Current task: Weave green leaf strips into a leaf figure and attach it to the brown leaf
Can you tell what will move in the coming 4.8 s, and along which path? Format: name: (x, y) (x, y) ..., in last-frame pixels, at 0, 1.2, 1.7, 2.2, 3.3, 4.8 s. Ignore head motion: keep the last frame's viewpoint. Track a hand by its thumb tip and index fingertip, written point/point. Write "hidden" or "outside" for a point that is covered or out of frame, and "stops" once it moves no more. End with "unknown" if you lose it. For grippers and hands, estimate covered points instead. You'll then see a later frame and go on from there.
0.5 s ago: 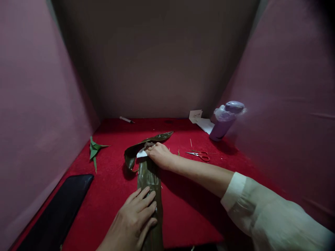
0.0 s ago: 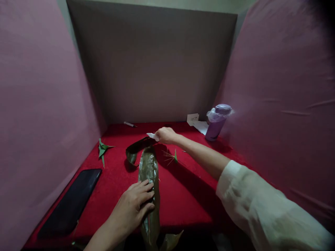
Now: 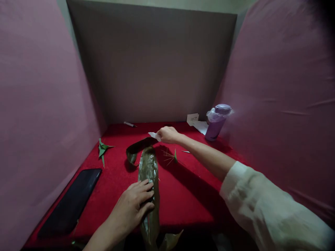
white tissue: (154, 135) (164, 140) (152, 159) (150, 149) (169, 142) (153, 147)
broad glossy brown leaf: (150, 194) (150, 191) (150, 192) (150, 191) (147, 193) (140, 180)
left hand: (151, 203)/(155, 196) (151, 203)/(155, 196) (151, 202)/(155, 196) (151, 203)/(155, 196) (156, 158)/(151, 161) (141, 155)/(138, 154)
right hand: (159, 137)/(159, 139) (165, 141)/(161, 140) (155, 162)/(152, 163) (154, 150)/(153, 153) (169, 145)/(169, 150) (155, 150)/(155, 151)

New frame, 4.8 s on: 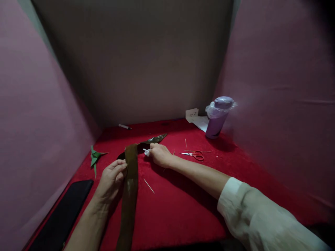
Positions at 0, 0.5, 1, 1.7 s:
white tissue: (147, 152) (148, 147) (129, 161) (128, 153)
broad glossy brown leaf: (129, 195) (128, 198) (129, 200) (125, 205)
left hand: (129, 166)/(127, 164) (126, 167)/(123, 166) (133, 173)/(134, 156) (135, 172)/(137, 154)
right hand: (150, 155)/(150, 156) (151, 150)/(150, 151) (134, 164)/(130, 162) (134, 157)/(129, 156)

